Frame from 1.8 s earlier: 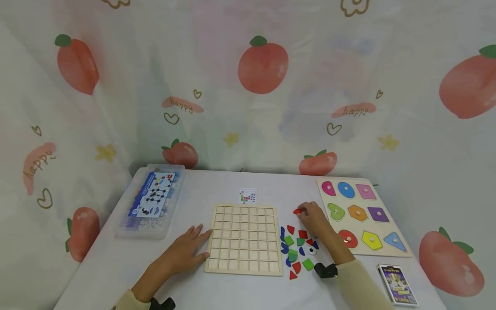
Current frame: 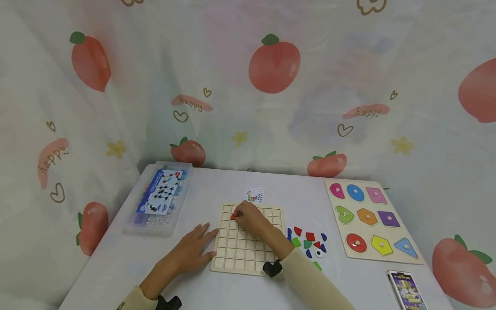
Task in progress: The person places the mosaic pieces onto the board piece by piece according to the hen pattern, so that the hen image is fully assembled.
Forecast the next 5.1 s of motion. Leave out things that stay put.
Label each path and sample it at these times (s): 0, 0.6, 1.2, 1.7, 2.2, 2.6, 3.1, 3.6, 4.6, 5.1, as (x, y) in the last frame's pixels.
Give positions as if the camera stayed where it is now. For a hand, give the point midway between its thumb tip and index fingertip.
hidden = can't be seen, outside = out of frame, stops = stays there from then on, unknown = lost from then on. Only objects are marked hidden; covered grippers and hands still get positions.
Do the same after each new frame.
red triangle tile: (317, 245) (317, 245) (317, 244) (317, 243) (316, 230) (315, 228) (303, 218) (263, 213) (225, 222) (226, 223)
right hand: (244, 217) (248, 216) (299, 225) (325, 237) (326, 230) (324, 230) (313, 219) (272, 213) (234, 221) (234, 223)

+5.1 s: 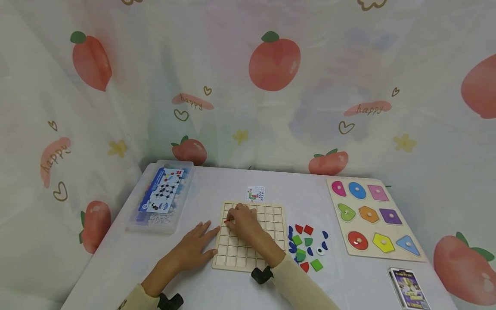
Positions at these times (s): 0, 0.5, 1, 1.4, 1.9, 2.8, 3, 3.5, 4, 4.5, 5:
white eye tile with black dot: (321, 251) (321, 251) (321, 251) (319, 249) (318, 246) (299, 223) (283, 218) (246, 220) (234, 221) stops
right hand: (235, 221) (237, 222) (271, 220) (316, 242) (325, 246) (308, 223) (291, 218) (254, 219) (244, 222) stops

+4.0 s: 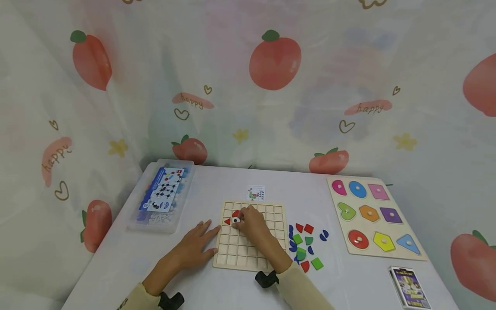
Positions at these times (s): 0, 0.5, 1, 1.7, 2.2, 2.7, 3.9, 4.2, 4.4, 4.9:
light green square tile: (298, 239) (298, 239) (298, 239) (298, 237) (299, 236) (299, 236) (241, 231) (235, 230) stops
right hand: (244, 222) (244, 220) (244, 220) (298, 226) (308, 237) (306, 237) (249, 231) (244, 231) stops

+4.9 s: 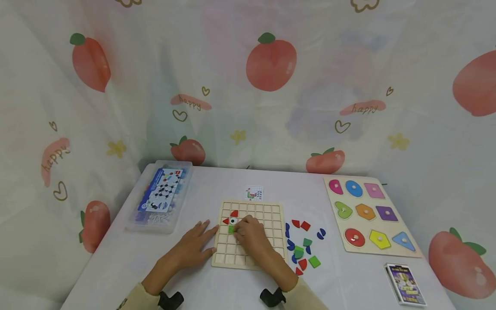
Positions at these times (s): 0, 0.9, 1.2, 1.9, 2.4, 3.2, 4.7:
light green square tile: (299, 252) (298, 247) (299, 244) (298, 233) (296, 234) (245, 235) (232, 238)
right hand: (243, 232) (306, 238) (306, 237) (306, 233) (304, 233) (252, 235) (271, 234)

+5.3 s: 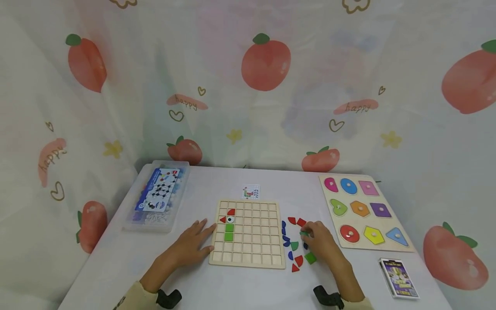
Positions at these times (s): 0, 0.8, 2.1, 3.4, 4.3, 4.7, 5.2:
dark green quarter-circle tile: (304, 234) (291, 229) (228, 245) stops
light green square tile: (311, 257) (311, 257) (311, 257) hidden (315, 258) (312, 246) (286, 237)
right hand: (309, 235) (298, 230) (235, 248) (284, 238) (323, 259) (320, 247) (294, 238)

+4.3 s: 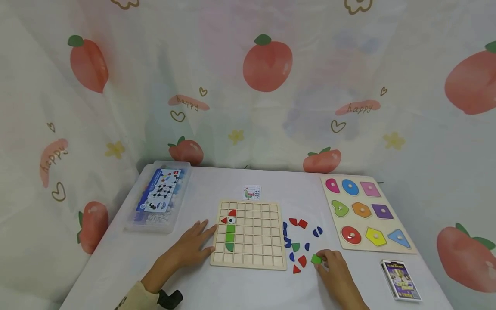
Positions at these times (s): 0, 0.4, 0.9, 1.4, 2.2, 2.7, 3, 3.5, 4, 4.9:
light green square tile: (316, 259) (314, 247) (287, 239) (250, 243) (238, 247) stops
dark green quarter-circle tile: (295, 247) (295, 247) (295, 247) (295, 247) (295, 247) (295, 247) (295, 247) (300, 242) (299, 247) (251, 247)
right hand: (325, 261) (321, 248) (295, 239) (257, 242) (246, 250) (267, 243) (298, 242) (305, 243) (303, 248) (256, 249)

